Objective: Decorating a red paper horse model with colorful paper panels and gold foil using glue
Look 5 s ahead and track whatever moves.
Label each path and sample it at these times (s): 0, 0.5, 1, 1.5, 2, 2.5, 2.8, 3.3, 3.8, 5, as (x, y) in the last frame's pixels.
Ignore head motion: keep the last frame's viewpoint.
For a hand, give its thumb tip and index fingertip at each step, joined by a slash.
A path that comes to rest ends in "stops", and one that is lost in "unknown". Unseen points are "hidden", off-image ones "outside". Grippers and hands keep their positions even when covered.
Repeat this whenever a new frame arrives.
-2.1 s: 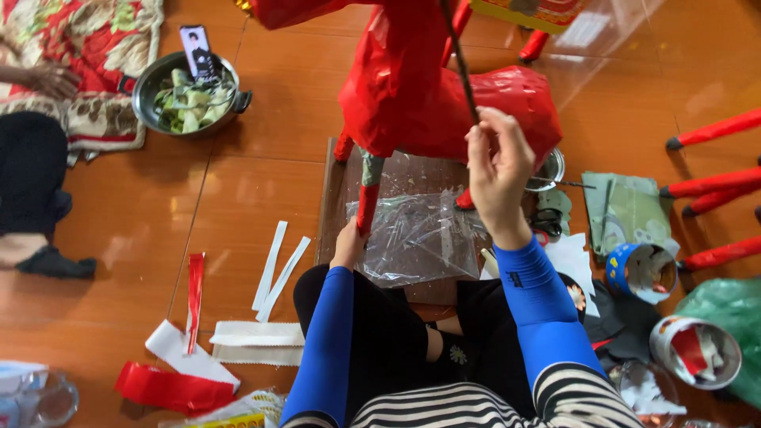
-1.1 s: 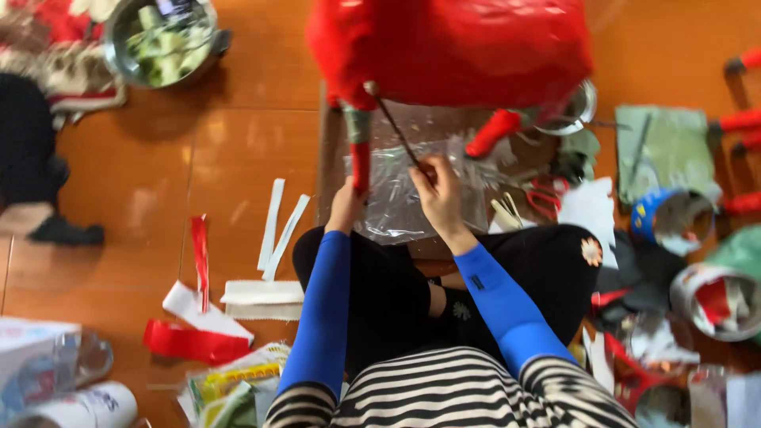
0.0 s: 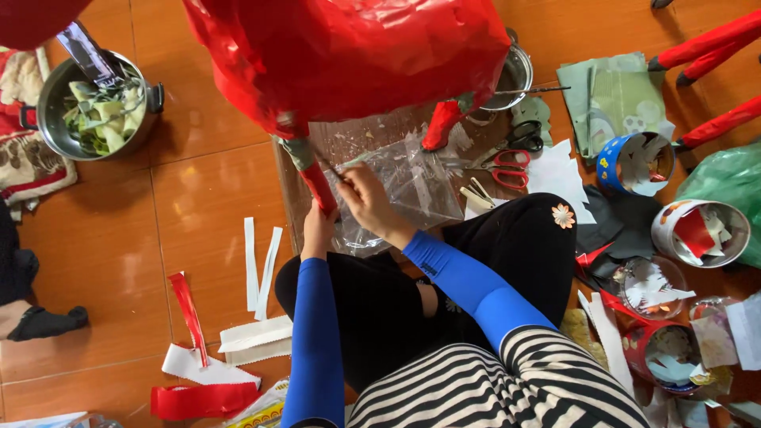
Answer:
red paper horse model: (351, 59) (348, 47) (324, 88) (198, 305) stops
thin dark glue stick: (321, 157) (484, 96) (514, 75) (452, 69) stops
plastic packet of colorful paper panels: outside outside outside outside outside outside outside outside outside (234, 405)
stack of grey, white and blue sheets: outside outside outside outside outside outside outside (343, 389) (328, 401) (309, 398)
left hand: (343, 207)/(327, 200) (339, 200)/(323, 193) (331, 201)/(316, 185) (308, 226)/(299, 227) (265, 420)/(269, 420) (292, 360)/(284, 370) (296, 358)/(287, 362) outside outside outside
right hand: (336, 182)/(337, 177) (488, 141)/(483, 128) (523, 90)/(515, 82) (425, 253)/(432, 250) (407, 227)/(402, 222) (401, 221)/(396, 216) (399, 221)/(394, 217) (395, 219)/(390, 215) (395, 219)/(391, 214) (269, 347)/(248, 354)

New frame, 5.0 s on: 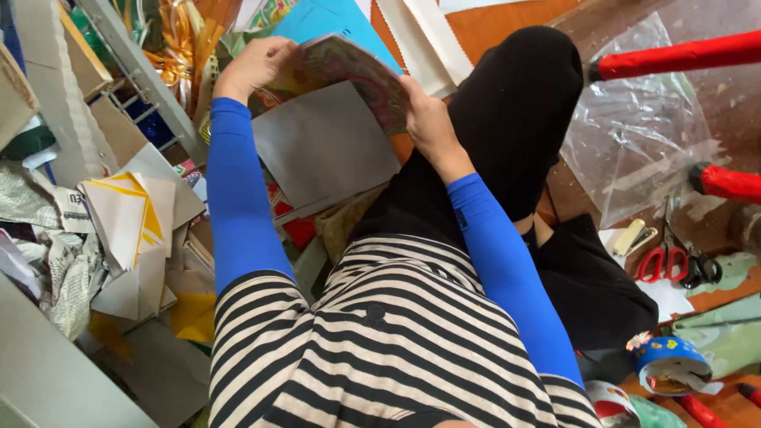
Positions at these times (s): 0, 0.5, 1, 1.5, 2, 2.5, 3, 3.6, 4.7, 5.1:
plastic packet of colorful paper panels: (351, 74) (351, 49) (365, 84) (350, 102) (349, 105) (335, 93) (393, 129) (515, 145) (555, 157) (562, 161)
stack of grey, white and blue sheets: (323, 143) (319, 135) (316, 148) (300, 145) (305, 157) (300, 155) (292, 142) (298, 123) stops
left hand: (294, 46)/(288, 64) (266, 58)/(270, 50) (262, 93)/(270, 92) (247, 110)/(246, 116) (243, 113)/(243, 120) (240, 103)/(241, 112) (239, 112)/(241, 119) (457, 50)/(470, 79) (527, 130)/(539, 106) (532, 120)/(541, 109)
right hand: (410, 102)/(402, 77) (400, 86)/(407, 51) (391, 100)/(407, 90) (383, 121)/(392, 98) (387, 125)/(391, 122) (365, 124)/(366, 103) (480, 159)/(480, 127) (546, 230)/(553, 218) (491, 163)/(498, 156) (493, 164)/(524, 148)

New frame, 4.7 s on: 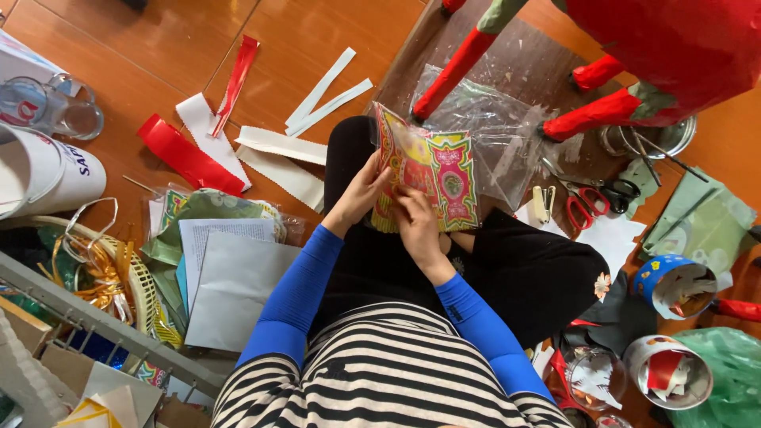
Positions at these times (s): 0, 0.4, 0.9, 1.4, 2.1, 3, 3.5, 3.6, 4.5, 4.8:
plastic packet of colorful paper panels: (426, 172) (431, 174) (435, 175) (438, 166) (445, 167) (446, 170) (452, 166) (452, 169) (452, 168) (452, 180)
left hand: (392, 168)/(390, 142) (388, 163)/(392, 145) (392, 174)/(389, 146) (393, 172)/(390, 145) (402, 179)/(390, 145) (404, 176)/(389, 144) (410, 192)/(399, 154) (410, 193)/(400, 151) (403, 188)/(409, 158) (407, 194)/(418, 185)
right hand: (390, 205)/(390, 198) (390, 207)/(403, 179) (393, 213)/(393, 212) (404, 216)/(416, 220) (430, 218)/(416, 217) (436, 241)/(427, 238) (410, 216)/(413, 188) (409, 218)/(413, 188) (446, 196)/(438, 183) (428, 212)/(421, 205)

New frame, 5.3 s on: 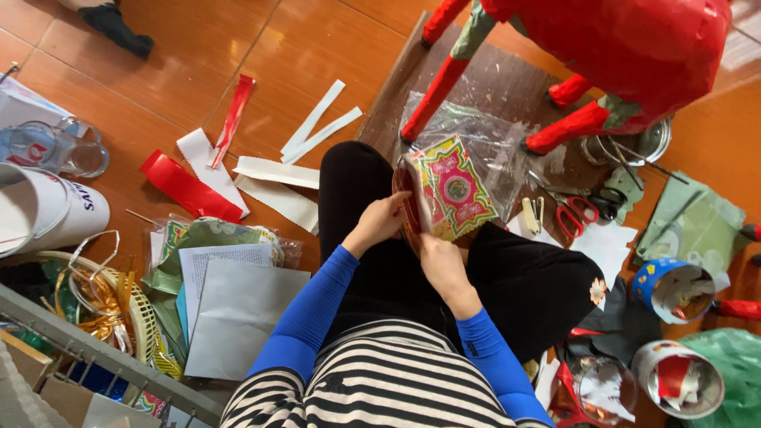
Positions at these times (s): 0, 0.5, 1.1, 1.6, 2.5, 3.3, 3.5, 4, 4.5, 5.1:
plastic packet of colorful paper panels: (446, 190) (447, 184) (454, 183) (450, 203) (459, 221) (471, 226) (472, 226) (469, 219) (462, 220) (463, 213)
metal pot of vegetable scraps: hidden hidden hidden outside outside (208, 9) stops
smartphone: hidden hidden hidden hidden outside (265, 16) (263, 31) (266, 23) (266, 19) outside
left hand: (403, 217)/(409, 194) (404, 213)/(408, 193) (340, 124)/(347, 116) (359, 25)/outside outside (216, 94)/(200, 84) (219, 96)/(218, 97) (250, 47)/(247, 1) (253, 43)/(266, 1) (293, 78)/(270, 36)
right hand: (427, 250)/(423, 245) (421, 253)/(423, 249) (462, 207)/(454, 208) (463, 180)/(467, 182) (477, 198)/(480, 198) (481, 204)/(484, 208) (480, 204)/(484, 205) (477, 198)/(480, 201) (474, 199)/(477, 201) (469, 193)/(474, 192)

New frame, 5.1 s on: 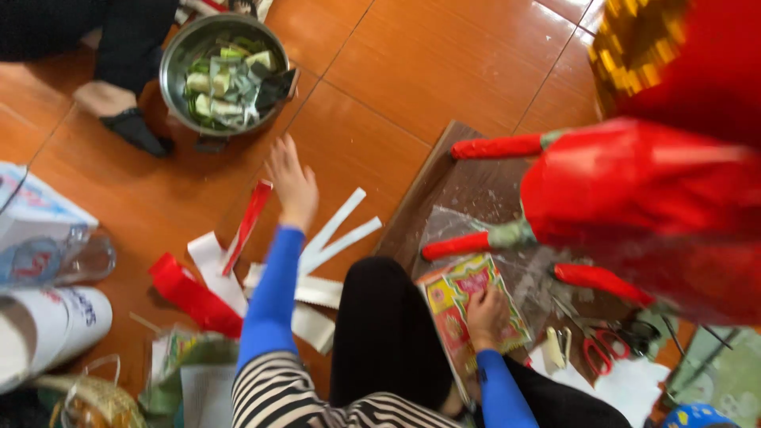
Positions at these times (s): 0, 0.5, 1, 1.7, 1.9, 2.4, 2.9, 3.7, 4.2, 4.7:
plastic packet of colorful paper panels: (473, 311) (458, 297) (477, 290) (474, 284) (472, 283) (471, 286) (476, 291) (479, 288) stops
left hand: (307, 169)/(287, 133) (401, 282)/(397, 268) (419, 275)/(421, 270) (427, 330)/(426, 324) (439, 331)/(433, 335) (437, 324)/(433, 331) (441, 337)/(433, 338) (459, 306)/(436, 270) (445, 311)/(432, 270) (451, 317)/(439, 273)
right hand: (481, 290)/(485, 289) (467, 295)/(467, 290) (451, 351)/(450, 334) (445, 352)/(451, 337) (444, 351)/(452, 336) (461, 347)/(466, 345) (450, 337)/(469, 315) (445, 342)/(447, 342) (446, 341)/(446, 331) (446, 342)/(453, 344)

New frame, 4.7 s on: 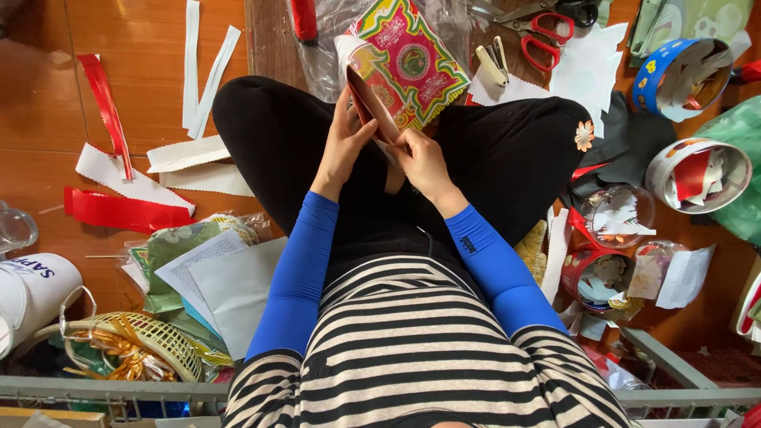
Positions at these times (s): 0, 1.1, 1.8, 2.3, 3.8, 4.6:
left hand: (378, 121)/(346, 81) (366, 114)/(353, 82) (365, 111)/(353, 81) (376, 122)/(356, 80) (374, 121)/(358, 83) (365, 118)/(355, 91)
right hand: (389, 150)/(396, 147) (395, 149)/(388, 132) (399, 158)/(389, 146) (394, 151)/(401, 150) (393, 152)/(402, 150) (349, 199)/(348, 205)

